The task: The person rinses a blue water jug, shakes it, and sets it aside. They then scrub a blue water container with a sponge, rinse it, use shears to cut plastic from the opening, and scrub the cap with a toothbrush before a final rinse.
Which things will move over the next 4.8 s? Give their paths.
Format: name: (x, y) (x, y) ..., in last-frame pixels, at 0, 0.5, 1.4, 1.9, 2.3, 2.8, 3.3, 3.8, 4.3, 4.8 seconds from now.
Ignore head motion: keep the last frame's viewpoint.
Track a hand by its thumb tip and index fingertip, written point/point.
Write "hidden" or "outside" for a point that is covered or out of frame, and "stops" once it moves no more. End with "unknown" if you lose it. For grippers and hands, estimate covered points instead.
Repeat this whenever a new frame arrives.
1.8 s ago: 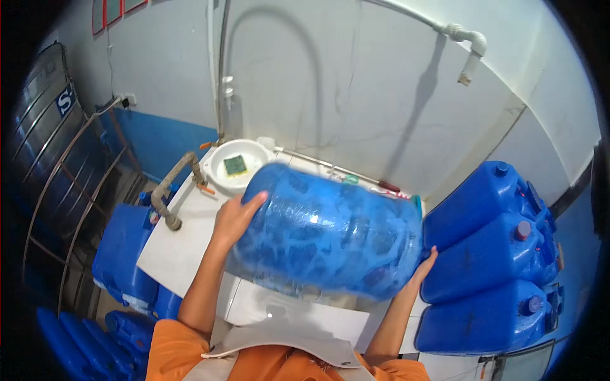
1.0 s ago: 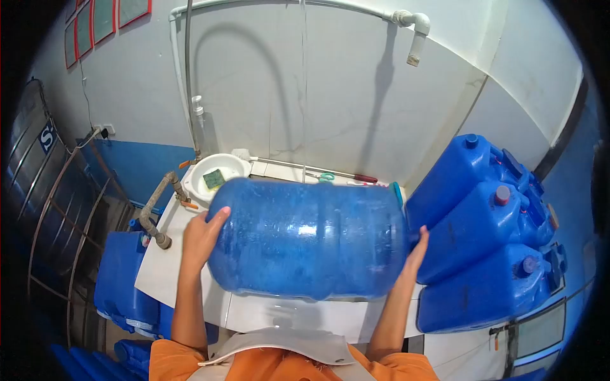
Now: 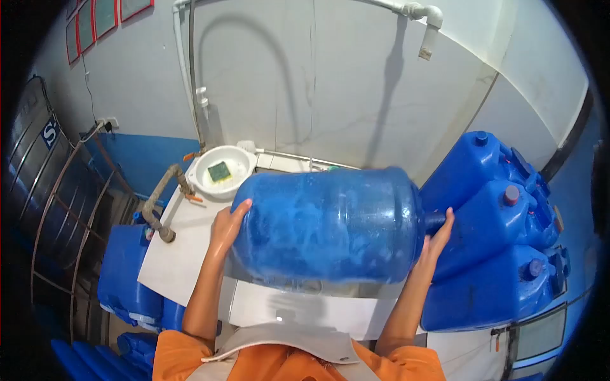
round blue water jug: (326, 227) (298, 232) (298, 253) (337, 243) (340, 249) (322, 238) (310, 231) (318, 223) (317, 226) (353, 237)
orange valve lever on thick pipe: (194, 198) (194, 198) (194, 198) (194, 198) (198, 199) (176, 182) stops
left hand: (245, 197)/(243, 208) (225, 195)/(237, 201) (274, 225)/(266, 231) (294, 229)/(283, 232) (191, 186)/(198, 191) (296, 198)/(292, 200) (323, 215)/(320, 194) (329, 195)/(319, 178) (328, 187)/(326, 171) (353, 209)/(335, 197)
right hand: (452, 206)/(446, 206) (372, 212)/(355, 212) (343, 247)/(332, 249) (380, 221)/(367, 231) (363, 231)/(375, 215) (329, 217)/(336, 200) (304, 162)/(301, 164) (307, 159)/(302, 161) (306, 161)/(305, 166) (403, 185)/(410, 179)

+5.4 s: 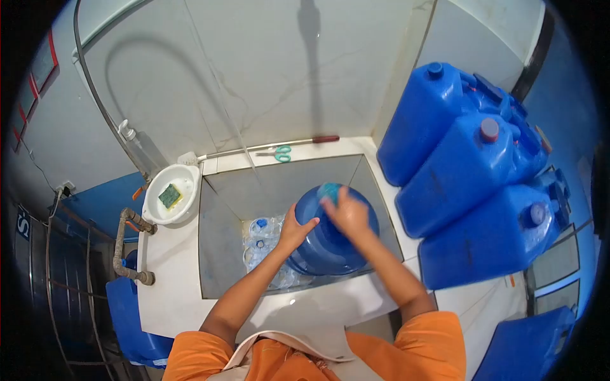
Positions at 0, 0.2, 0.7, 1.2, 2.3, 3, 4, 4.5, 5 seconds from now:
round blue water jug: (331, 233) (335, 237) (334, 235) (330, 234) (276, 224) (284, 214) (306, 231) stops
teal scrub brush: (330, 193) (321, 201) (361, 205) (330, 237) hidden (332, 220) (329, 228) (339, 181) (360, 143)
left hand: (317, 218)/(296, 203) (326, 224)/(302, 206) (320, 220)/(298, 204) (306, 213)/(292, 194) (279, 196)/(259, 181) (280, 184)/(262, 172) (287, 223)/(274, 196) stops
right hand: (325, 200)/(345, 193) (318, 208)/(336, 201) (355, 208)/(373, 205) (330, 241)/(348, 230) (244, 156)/(241, 163) (247, 155)/(244, 161) (320, 234)/(323, 233) (336, 181)/(333, 180) (346, 165)/(344, 169)

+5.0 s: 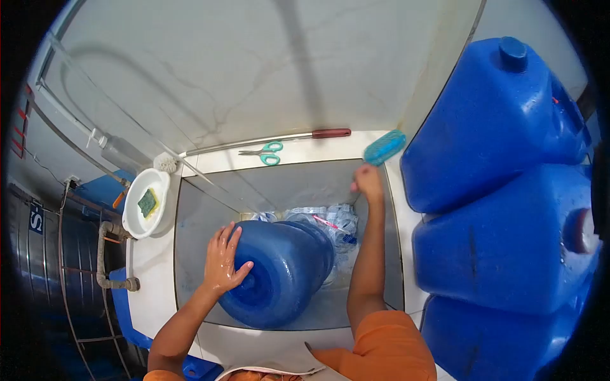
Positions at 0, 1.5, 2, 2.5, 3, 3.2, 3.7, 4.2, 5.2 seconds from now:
round blue water jug: (274, 272) (247, 278) (250, 249) (254, 252) (290, 266) (295, 254) (265, 267) (263, 277) (273, 281)
orange valve lever on thick pipe: (110, 241) (110, 241) (110, 241) (110, 241) (110, 241) (110, 241) hidden hidden (130, 246)
left hand: (253, 262)/(239, 228) (247, 252)/(225, 227) (247, 217)/(232, 191) (230, 216)/(221, 190) (248, 236)/(252, 227) (186, 238)/(191, 236) (113, 207)/(110, 202) (119, 198)/(116, 197) (132, 246)/(132, 239)
right hand: (356, 172)/(354, 175) (211, 175)/(212, 176) (192, 177)/(191, 184) (193, 180)/(190, 185) (290, 243)/(321, 226) (299, 230)/(324, 212) (268, 256)/(292, 240) (274, 279)/(289, 261) (276, 279)/(287, 259)

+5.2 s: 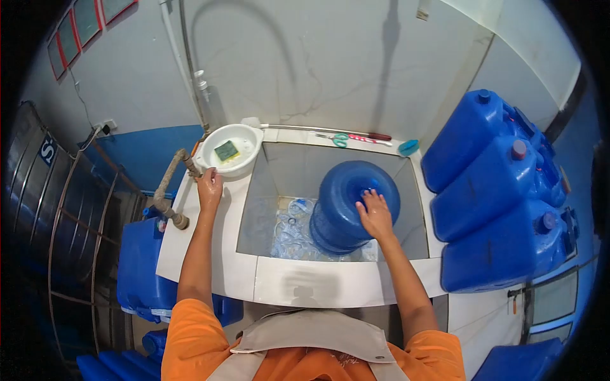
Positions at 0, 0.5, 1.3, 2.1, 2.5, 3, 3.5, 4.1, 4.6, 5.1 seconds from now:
round blue water jug: (354, 208) (359, 206) (377, 162) (336, 173) (279, 199) (144, 371) outside (76, 343) (90, 321) (132, 336)
left hand: (217, 172)/(216, 168) (320, 175)/(332, 179) (292, 158)/(300, 168) (225, 158)/(239, 154) (129, 190)/(140, 177) unknown
right hand: (360, 202)/(365, 193) (394, 193)/(405, 195) (410, 188)/(385, 182) (413, 190)/(396, 181) (354, 197)/(333, 196) (223, 255)/(204, 268) (227, 335)/(232, 340) (206, 315)/(208, 315) (119, 316)/(124, 315) (114, 283)/(118, 280)

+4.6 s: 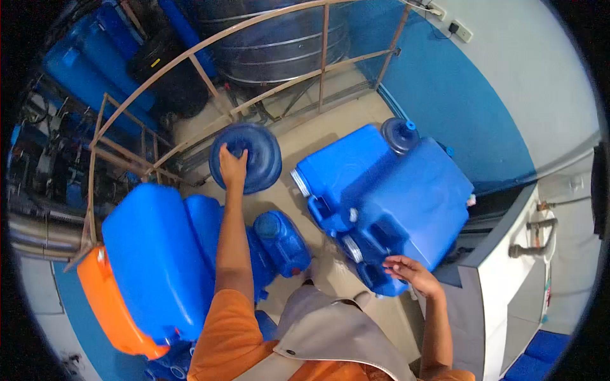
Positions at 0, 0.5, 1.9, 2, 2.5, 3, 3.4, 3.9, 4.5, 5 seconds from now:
round blue water jug: (246, 158) (249, 192) hidden hidden hidden hidden hidden hidden hidden hidden
blue rectangular water container: (282, 244) (282, 244) hidden hidden (514, 302) (502, 304) (503, 304) (504, 313) (504, 310) (510, 300)
green and yellow sponge: (545, 234) (545, 234) (545, 234) (545, 234) (545, 234) (542, 229) (563, 288) (545, 319) (548, 308) (540, 312)
left hand: (246, 147)/(224, 142) (241, 186)/(229, 186) unknown
right hand: (396, 262)/(389, 256) (405, 200)/(404, 196) outside/(488, 379) outside/(503, 380) (551, 342)/(552, 338) (544, 230)/(544, 230) (561, 290)/(566, 281) (545, 323)/(546, 320) (552, 309)/(549, 307) (537, 316)/(541, 309)

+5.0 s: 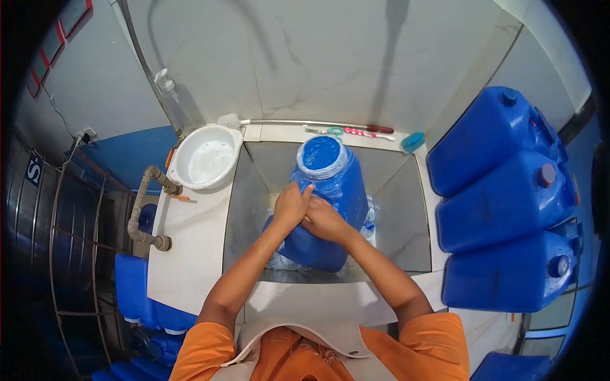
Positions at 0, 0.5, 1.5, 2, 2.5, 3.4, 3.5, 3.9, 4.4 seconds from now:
blue rectangular water container: (322, 205) (313, 205) (298, 214) (316, 211) (313, 209) (320, 219) (318, 215) (309, 207) (297, 210)
green and yellow sponge: (307, 203) (281, 237) (339, 228) (336, 173) (351, 186) (337, 172) (335, 167) (323, 200) (325, 217)
left hand: (312, 187)/(296, 191) (279, 185)/(272, 194) (258, 192)/(255, 207) (293, 202)/(287, 211) (293, 186)/(288, 175) (321, 212)/(316, 198) (316, 214)/(313, 199) (279, 179)/(276, 179) (264, 182)/(262, 188)
right hand: (305, 214)/(301, 202) (290, 255)/(275, 242) (329, 228)/(339, 218) (340, 164)/(330, 172) (347, 184)/(353, 179) (341, 163)/(334, 164) (339, 168)/(329, 172) (318, 203)/(330, 190) (324, 220)/(325, 212)

